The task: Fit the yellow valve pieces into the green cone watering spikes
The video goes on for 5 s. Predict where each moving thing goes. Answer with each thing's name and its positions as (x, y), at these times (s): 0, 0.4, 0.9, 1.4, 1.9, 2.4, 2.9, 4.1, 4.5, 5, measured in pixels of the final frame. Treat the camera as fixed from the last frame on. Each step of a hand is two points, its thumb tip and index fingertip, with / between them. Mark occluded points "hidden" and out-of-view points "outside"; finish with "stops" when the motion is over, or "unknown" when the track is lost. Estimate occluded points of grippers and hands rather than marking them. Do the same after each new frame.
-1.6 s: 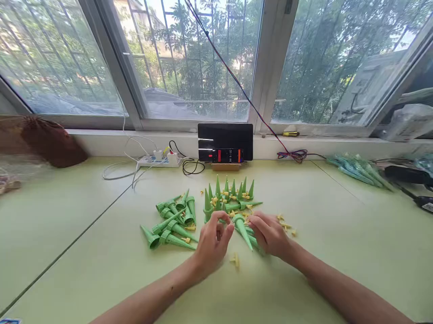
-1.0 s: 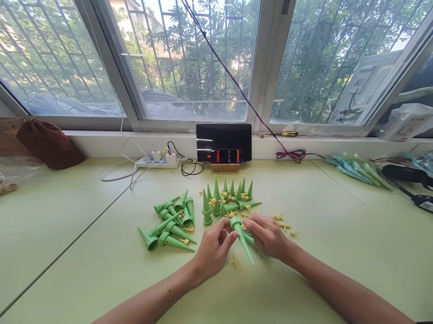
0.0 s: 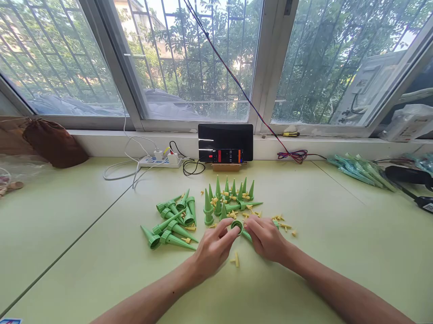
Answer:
left hand: (231, 236)/(240, 233) (235, 229)/(232, 220) (235, 221)/(239, 250) (239, 228)/(237, 240) (239, 234)/(234, 240) (234, 232)/(246, 222) (240, 232)/(240, 239) (239, 226)/(237, 235) (238, 226)/(244, 225) (240, 226)/(245, 226)
right hand: (249, 226)/(249, 238) (252, 222)/(251, 233) (251, 228)/(246, 235) (250, 226)/(248, 236) (248, 225)/(251, 237) (245, 222)/(252, 235) (245, 223)/(253, 236) (244, 225)/(247, 236) (239, 233)/(244, 239) (238, 234)/(244, 240)

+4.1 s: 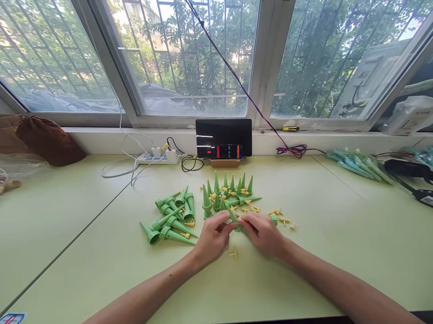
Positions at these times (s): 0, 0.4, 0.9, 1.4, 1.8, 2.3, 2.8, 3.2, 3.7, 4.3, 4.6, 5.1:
green cone watering spike: (233, 218) (234, 218) (233, 217) (233, 217) (233, 219) (228, 225) (227, 228) (227, 228) (227, 233) stops
yellow valve body: (239, 220) (240, 226) (239, 225) (238, 224) (238, 221) (235, 228) (235, 238) (235, 233) stops
left hand: (238, 222)/(235, 230) (237, 221)/(243, 220) (238, 221)/(243, 221) (238, 220)/(243, 222) (236, 220)/(235, 225) (232, 227)/(235, 216) (231, 228)/(235, 229) (233, 221)/(233, 227) stops
right hand: (242, 220)/(245, 231) (238, 228)/(243, 234) (236, 229)/(243, 234) (238, 229)/(245, 237) (238, 224)/(241, 228) (244, 217)/(242, 221) (242, 222)/(244, 232) (240, 226)/(244, 231) (247, 222)/(245, 226) (253, 207)/(253, 213) (256, 205)/(254, 210) (250, 212)/(249, 216)

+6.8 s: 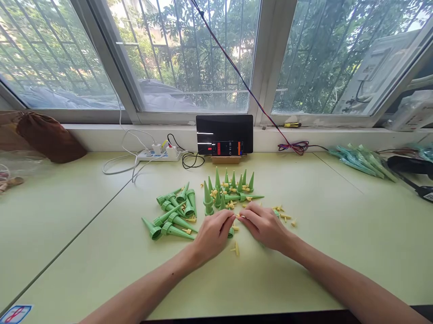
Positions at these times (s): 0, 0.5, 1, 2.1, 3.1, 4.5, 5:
green cone watering spike: (230, 232) (230, 232) (230, 232) (228, 225) (230, 218) (229, 214) (229, 213)
yellow valve body: (235, 229) (235, 229) (235, 229) (237, 225) (238, 220) (235, 216) (236, 214)
left hand: (232, 216)/(234, 224) (232, 217)/(234, 225) (232, 216)/(230, 227) (235, 222)/(234, 227) (235, 225)/(239, 215) (235, 221)/(238, 211) (236, 223)/(239, 209)
right hand: (242, 217)/(241, 221) (241, 221)/(237, 224) (243, 219)/(241, 223) (243, 221)/(245, 230) (247, 221)/(245, 228) (243, 218)/(237, 218) (243, 217)/(237, 213)

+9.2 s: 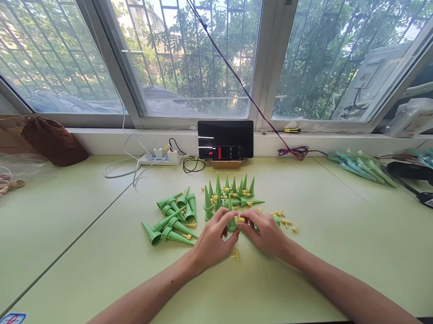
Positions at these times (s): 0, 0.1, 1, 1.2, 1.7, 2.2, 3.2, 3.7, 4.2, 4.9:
right hand: (242, 222)/(239, 222) (242, 223)/(238, 220) (242, 222)/(250, 234) (242, 221)/(247, 233) (244, 221)/(239, 222) (244, 220)/(245, 229) (244, 220)/(240, 222) (244, 220)/(242, 225) (245, 221)/(245, 230) (243, 221)/(241, 226)

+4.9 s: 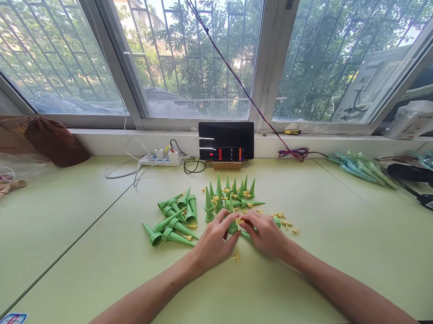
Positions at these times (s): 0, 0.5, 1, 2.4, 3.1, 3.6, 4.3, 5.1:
green cone watering spike: (232, 221) (233, 221) (233, 222) (232, 223) (232, 223) (238, 224) (264, 196) (262, 197)
left hand: (236, 230)/(241, 217) (237, 232)/(240, 218) (237, 233)/(241, 220) (237, 234)/(240, 221) (237, 234)/(240, 221) (238, 238)/(247, 227) (238, 233)/(246, 231) (242, 240)/(243, 245)
right hand: (243, 222)/(242, 227) (244, 221)/(245, 230) (244, 222)/(248, 232) (242, 224)/(243, 232) (244, 223)/(248, 234) (250, 214)/(248, 220) (272, 190)/(271, 194) (264, 190)/(264, 195)

